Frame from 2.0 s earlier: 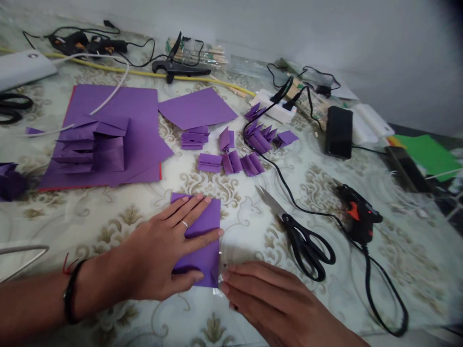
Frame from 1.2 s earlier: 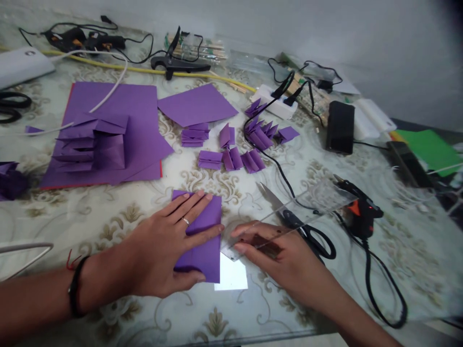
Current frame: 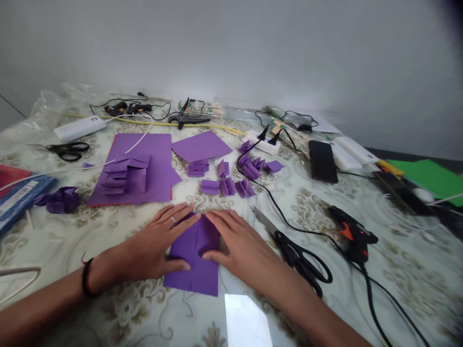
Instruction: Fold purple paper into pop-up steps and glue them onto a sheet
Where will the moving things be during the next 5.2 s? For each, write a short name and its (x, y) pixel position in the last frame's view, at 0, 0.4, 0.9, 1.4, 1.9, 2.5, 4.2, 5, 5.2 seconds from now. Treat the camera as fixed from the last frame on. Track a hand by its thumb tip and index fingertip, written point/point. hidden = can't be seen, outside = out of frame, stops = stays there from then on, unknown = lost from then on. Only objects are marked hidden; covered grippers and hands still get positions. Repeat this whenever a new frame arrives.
purple paper sheet with folds: (195, 253) (195, 258) (194, 276) (193, 263) (200, 281) (183, 262) (184, 232) (192, 236) (193, 238)
left hand: (187, 264)/(201, 217) (181, 260)/(204, 223) (184, 244)/(186, 203) (188, 243)/(192, 233) (192, 248)/(178, 267) (173, 222)/(169, 236) (167, 208)/(166, 208) (184, 248)/(190, 256) (185, 252)/(189, 261)
right hand: (205, 253)/(200, 217) (212, 248)/(202, 223) (215, 244)/(211, 253) (222, 231)/(224, 200) (200, 244)/(205, 251) (216, 250)/(220, 257) (219, 243)/(212, 226) (206, 246)/(202, 255) (205, 249)/(200, 259)

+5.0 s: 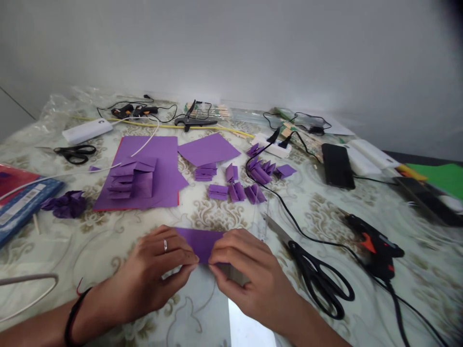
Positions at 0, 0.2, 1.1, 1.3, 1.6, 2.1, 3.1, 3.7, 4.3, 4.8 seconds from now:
purple paper sheet with folds: (200, 247) (201, 248) (202, 249) (202, 251) (215, 240) (207, 254) (206, 267) (197, 265) (194, 273) (198, 274)
left hand: (192, 260)/(199, 270) (193, 264)/(197, 275) (192, 265)/(197, 277) (194, 265)/(198, 278) (173, 233)/(174, 238) (190, 246)/(191, 233) (198, 275)/(195, 219) (177, 230)/(178, 226) (166, 239)/(190, 242) (177, 260)/(193, 246)
right hand: (216, 258)/(213, 269) (214, 261)/(210, 274) (209, 265)/(212, 278) (213, 264)/(215, 280) (235, 250)/(236, 262) (210, 263)/(200, 265) (207, 260)/(215, 219) (225, 242)/(222, 230) (230, 246)/(210, 238) (221, 264)/(209, 249)

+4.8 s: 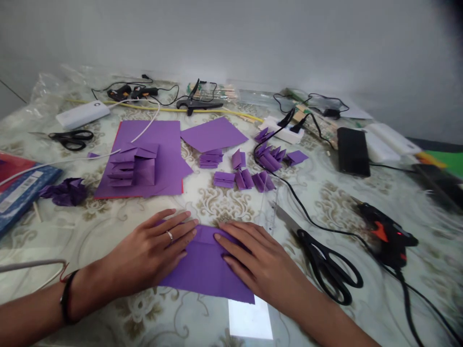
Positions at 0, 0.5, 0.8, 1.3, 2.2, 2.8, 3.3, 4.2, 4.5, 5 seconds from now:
left hand: (182, 248)/(198, 235) (183, 258)/(202, 240) (179, 259)/(201, 241) (177, 258)/(201, 244) (201, 289)/(203, 244) (200, 286)/(208, 248) (189, 276)/(213, 245) (192, 277)/(213, 247) (200, 284)/(213, 246) (199, 288)/(212, 248)
right hand: (227, 252)/(215, 237) (229, 251)/(217, 242) (233, 254)/(219, 246) (236, 255)/(219, 246) (240, 260)/(218, 255) (246, 255)/(227, 245) (246, 251)/(232, 237) (253, 258)/(236, 248) (255, 254)/(238, 246) (250, 258)/(238, 245)

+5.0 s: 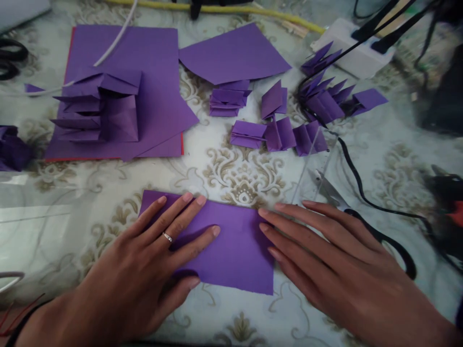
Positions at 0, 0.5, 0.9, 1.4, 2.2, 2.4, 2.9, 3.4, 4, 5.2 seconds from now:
purple paper sheet with folds: (207, 242) (207, 242) (206, 242) (206, 241) (206, 243) (207, 243) (206, 241) (207, 242) (208, 242) (199, 250)
left hand: (201, 276)/(220, 232) (200, 276)/(218, 228) (200, 276)/(217, 229) (200, 275)/(219, 231) (202, 274)/(221, 231) (200, 273)/(218, 231) (193, 263)/(208, 222) (190, 263)/(208, 226) (177, 267)/(196, 218) (227, 268)/(234, 223)
right hand: (274, 246)/(255, 227) (243, 246)/(214, 217) (249, 242)/(209, 217) (282, 241)/(236, 226) (305, 267)/(258, 242) (245, 259)/(216, 231) (245, 243)/(214, 220) (236, 243)/(208, 224) (297, 239)/(237, 229) (262, 307)/(236, 284)

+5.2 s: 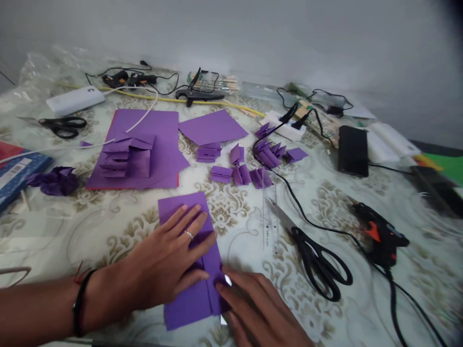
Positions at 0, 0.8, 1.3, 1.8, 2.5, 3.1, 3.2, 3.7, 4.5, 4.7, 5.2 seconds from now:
purple paper sheet with folds: (190, 258) (188, 248) (188, 246) (185, 248) (185, 245) (185, 247) stops
clear plastic ruler: (271, 216) (271, 216) (271, 216) (271, 216) (271, 216) (271, 216) (271, 216) (292, 191) (261, 262) (236, 267) (230, 269)
left hand: (210, 272)/(216, 237) (199, 269)/(215, 228) (199, 268)/(215, 228) (203, 273)/(216, 216) (207, 279)/(213, 212) (209, 270)/(214, 217) (208, 261)/(214, 217) (210, 271)/(215, 213) (212, 273)/(214, 212) stops
right hand: (237, 307)/(217, 287) (219, 231)/(212, 224) (216, 230)/(211, 212) (208, 243)/(210, 211) (220, 202)/(216, 204) (248, 190)/(251, 191) (262, 198)/(276, 195) (268, 189)/(281, 195) (226, 213)/(208, 209) (222, 222)/(205, 214) (222, 222)/(204, 213)

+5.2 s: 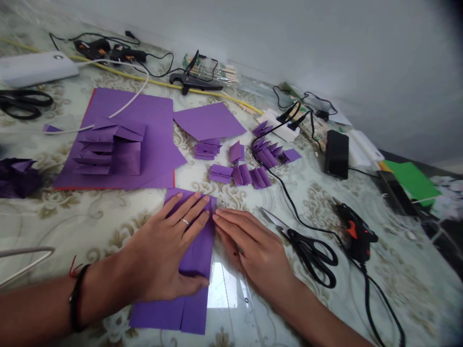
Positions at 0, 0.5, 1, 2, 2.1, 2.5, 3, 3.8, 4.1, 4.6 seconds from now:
purple paper sheet with folds: (181, 257) (180, 256) (182, 254) (180, 250) (180, 250) (179, 251) (192, 295) (149, 308) outside outside
clear plastic ruler: (241, 287) (236, 312) (229, 328) outside outside (258, 291) (256, 278) (255, 257) hidden hidden
left hand: (209, 282)/(209, 215) (207, 280)/(210, 213) (197, 254)/(215, 218) (197, 248)/(221, 227) (198, 248)/(220, 226) (205, 276)/(218, 227) (196, 253)/(198, 230) (147, 264)/(150, 274) (128, 299)/(129, 312) (161, 306)/(164, 316)
right hand: (224, 228)/(204, 218) (224, 251)/(207, 243) (223, 283)/(207, 273) outside outside (252, 287)/(247, 273) (220, 255)/(223, 252) (166, 262)/(157, 275) (166, 292)/(153, 313) (250, 297)/(246, 304)

